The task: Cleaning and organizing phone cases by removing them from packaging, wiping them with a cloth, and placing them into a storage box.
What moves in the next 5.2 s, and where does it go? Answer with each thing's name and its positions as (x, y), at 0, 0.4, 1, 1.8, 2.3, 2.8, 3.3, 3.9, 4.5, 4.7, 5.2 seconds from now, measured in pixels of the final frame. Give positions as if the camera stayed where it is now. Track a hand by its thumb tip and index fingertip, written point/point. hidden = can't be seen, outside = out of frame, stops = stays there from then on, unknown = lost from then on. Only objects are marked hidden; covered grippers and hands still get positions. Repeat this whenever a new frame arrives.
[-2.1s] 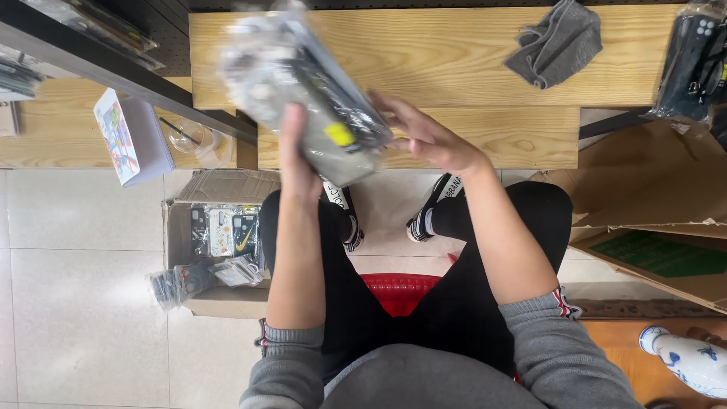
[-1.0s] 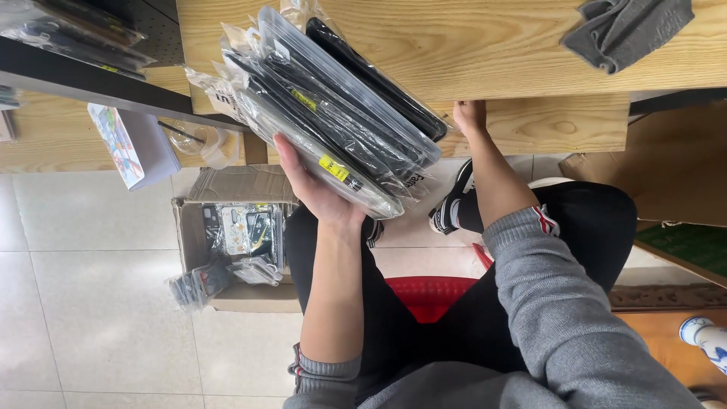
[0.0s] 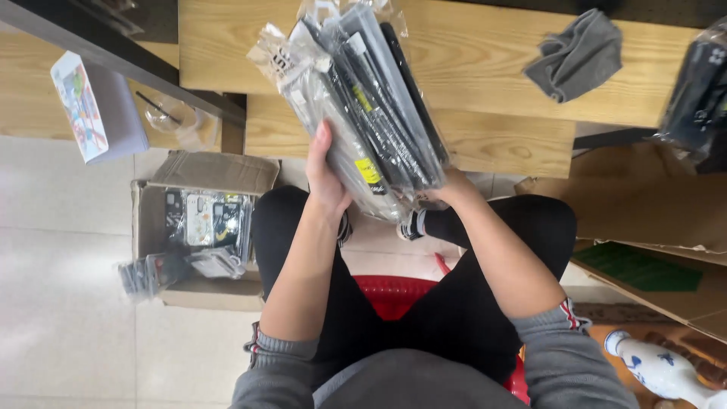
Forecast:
bundle of bagged phone cases with gray case and yellow label: (358, 114) (364, 111) (403, 132) (401, 126) (400, 127) (412, 149) (445, 215) (419, 159) (403, 150) (404, 152) (404, 158)
yellow rubber band: hidden (520, 99) hidden hidden hidden hidden hidden hidden (410, 125) (403, 131) (385, 145)
left hand: (321, 122)/(348, 102) (320, 126)/(347, 97) (370, 136)/(398, 120) (367, 133)/(391, 117) (375, 132)/(393, 118) (362, 143)/(403, 125) (402, 237)/(440, 208) (435, 156)/(374, 105) (431, 143)/(366, 81) (442, 149)/(363, 75) (430, 163)/(390, 87)
right hand: (409, 158)/(410, 130) (492, 79)/(501, 58) (445, 110)/(457, 96) (451, 102)/(456, 89) (445, 109)/(447, 91) (501, 84)/(513, 71) (489, 91)/(490, 85) (491, 86)/(480, 82) (406, 156)/(404, 143) (434, 127)/(431, 105) (390, 154)/(389, 148)

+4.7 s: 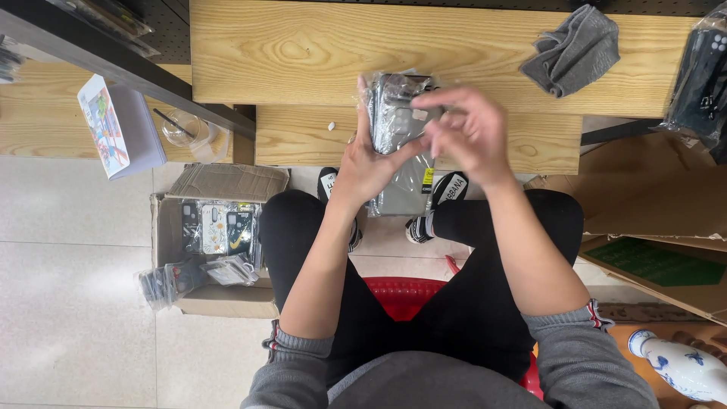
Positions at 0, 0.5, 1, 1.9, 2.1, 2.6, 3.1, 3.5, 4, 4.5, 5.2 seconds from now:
bundle of bagged phone cases with gray case and yellow label: (401, 148) (403, 155) (396, 137) (384, 123) (387, 111) (418, 93) (396, 110) (393, 117) (374, 108) (337, 107) (344, 117)
gray cloth: (573, 52) (573, 52) (573, 52) (573, 52) (573, 52) (573, 52) (573, 52) (573, 52) (567, 50) (553, 143) (503, 245)
yellow rubber band: (398, 127) (382, 141) (371, 131) hidden hidden hidden hidden hidden hidden hidden (338, 98)
left hand: (436, 142)/(359, 77) (427, 158)/(386, 88) (429, 141)/(344, 72) (395, 115)/(358, 90) (393, 113)/(324, 74) (364, 109)/(369, 76) (384, 111)/(355, 81) (402, 123)/(352, 88) (358, 109)/(378, 98) (313, 120)/(328, 85) (310, 124)/(312, 94)
right hand: (428, 122)/(424, 101) (387, 150)/(386, 144) (405, 130)/(399, 128) (398, 153)/(409, 80) (403, 135)/(423, 68) (430, 111)/(446, 57) (409, 136)/(428, 58) (407, 142)/(429, 71) (555, 60)/(597, 29) (582, 144)/(592, 146) (521, 243)/(520, 239)

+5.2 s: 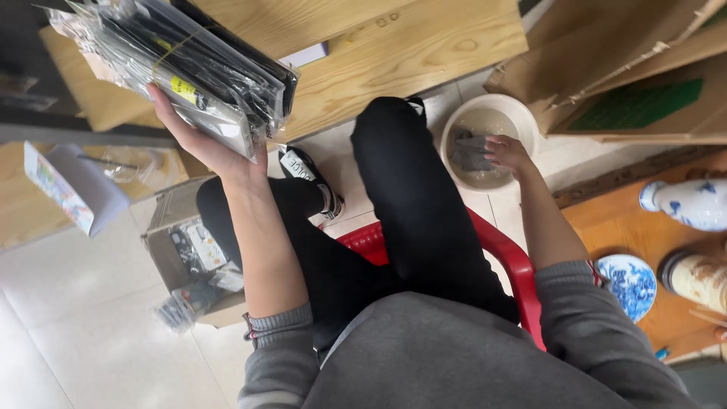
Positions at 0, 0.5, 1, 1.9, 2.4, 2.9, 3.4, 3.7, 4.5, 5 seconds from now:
bundle of bagged phone cases with gray case and yellow label: (193, 70) (5, 336) (65, 397) outside outside outside outside outside outside outside
small bundle of bagged pale phone cases: (227, 278) (227, 278) (227, 278) (227, 278) (227, 278) (247, 286) (222, 292) (195, 300) (160, 328) (160, 328)
yellow rubber band: (173, 51) hidden hidden hidden (159, 265) (153, 261) (152, 262) (153, 263) (162, 266) hidden
left hand: (126, 85)/(162, 62) (9, 321)/(34, 272) (177, 334)/(179, 327) (247, 305)/(161, 286) (241, 287)/(224, 256) (244, 292)/(243, 273) (210, 311)/(206, 297) (190, 307)/(182, 318) (176, 299)/(131, 331) (255, 277)/(190, 267)
right hand: (489, 141)/(489, 138) (496, 86)/(491, 74) (389, 125)/(390, 129) (223, 313)/(168, 282) (189, 270)/(158, 222) (186, 268)/(153, 222) (185, 269)/(155, 222) (186, 269)/(151, 223) (201, 276)/(158, 240) (228, 298)/(156, 285)

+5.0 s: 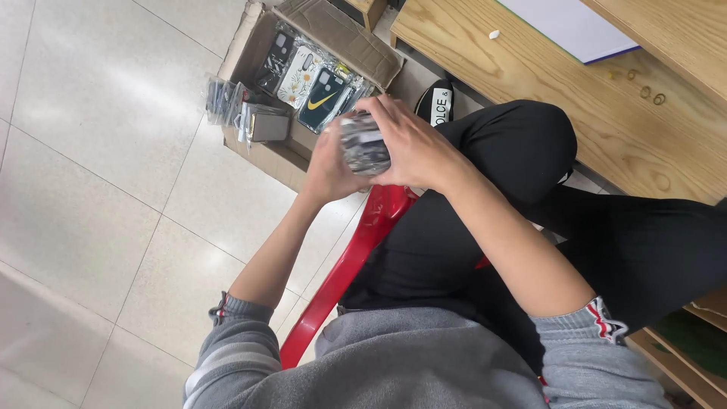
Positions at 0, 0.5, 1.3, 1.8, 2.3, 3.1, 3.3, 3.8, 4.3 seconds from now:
bundle of bagged phone cases with gray case and yellow label: (365, 142) (271, 132) (287, 124) (284, 139) stops
left hand: (386, 179)/(355, 113) (304, 144)/(260, 131) (311, 132)/(266, 127) (306, 149)/(271, 158) (328, 148)/(340, 164) unknown
right hand: (378, 181)/(353, 108) (373, 141)/(371, 114) (373, 140)/(371, 119) (376, 139)/(374, 121) (448, 115)/(450, 107) outside/(717, 106) outside/(722, 108) outside/(724, 107) outside/(726, 105)

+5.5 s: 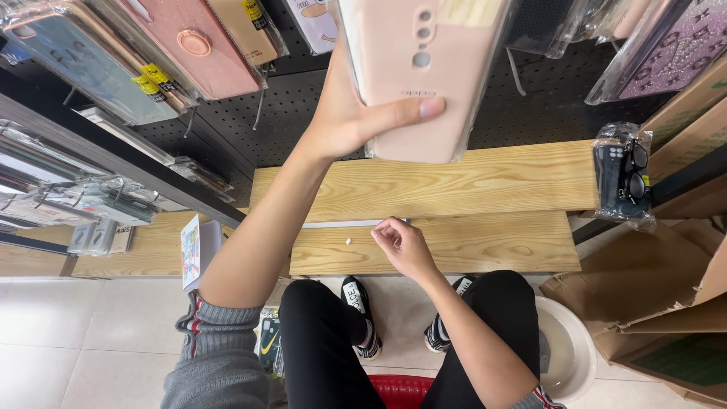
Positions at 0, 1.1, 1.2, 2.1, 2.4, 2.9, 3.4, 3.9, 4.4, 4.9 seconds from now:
gray cloth: hidden hidden hidden hidden (535, 348) (532, 345) (526, 352) (539, 358) (557, 348) (555, 346)
stack of bagged phone cases with pink case on top: (420, 62) (340, 200) (338, 188) (341, 182) stops
left hand: (436, 106)/(416, 31) (347, 197)/(329, 202) (348, 181)/(334, 188) (315, 217)/(308, 202) (341, 256)/(338, 248) (362, 256)/(356, 249) (372, 253)/(364, 248) stops
right hand: (373, 234)/(376, 236) (387, 209)/(384, 205) (375, 219)/(381, 201) (465, 201)/(463, 197) (528, 327)/(527, 337) (508, 354)/(517, 328) (515, 355)/(540, 359) (529, 353)/(535, 350) (551, 337)/(543, 344) (551, 332)/(539, 347)

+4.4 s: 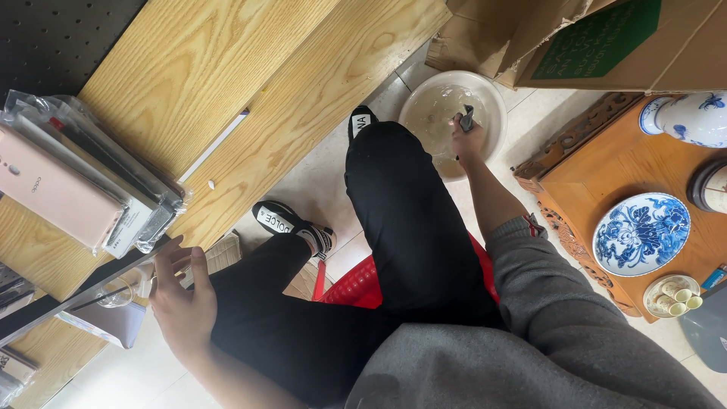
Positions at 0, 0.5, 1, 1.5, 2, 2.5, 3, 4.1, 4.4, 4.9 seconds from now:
gray cloth: (466, 120) (463, 120) (464, 122) (465, 124) (475, 146) (482, 161) (549, 134) (511, 129) (516, 143) (511, 133)
left hand: (194, 251)/(182, 242) (196, 251)/(183, 243) (197, 251)/(185, 243) (198, 250)/(186, 241) (411, 193)/(422, 183) (463, 151)/(470, 133) (475, 146)/(482, 122) (510, 144)/(518, 107) (517, 186)/(527, 99) (508, 156)/(494, 109)
right hand: (456, 114)/(453, 125) (454, 110)/(451, 132) (460, 108)/(457, 129) (469, 116)/(463, 121) (475, 137)/(484, 142) (497, 151)/(510, 154) (647, 119)/(640, 137) (527, 126)/(530, 120) (506, 144)/(532, 136) (509, 140)/(533, 124)

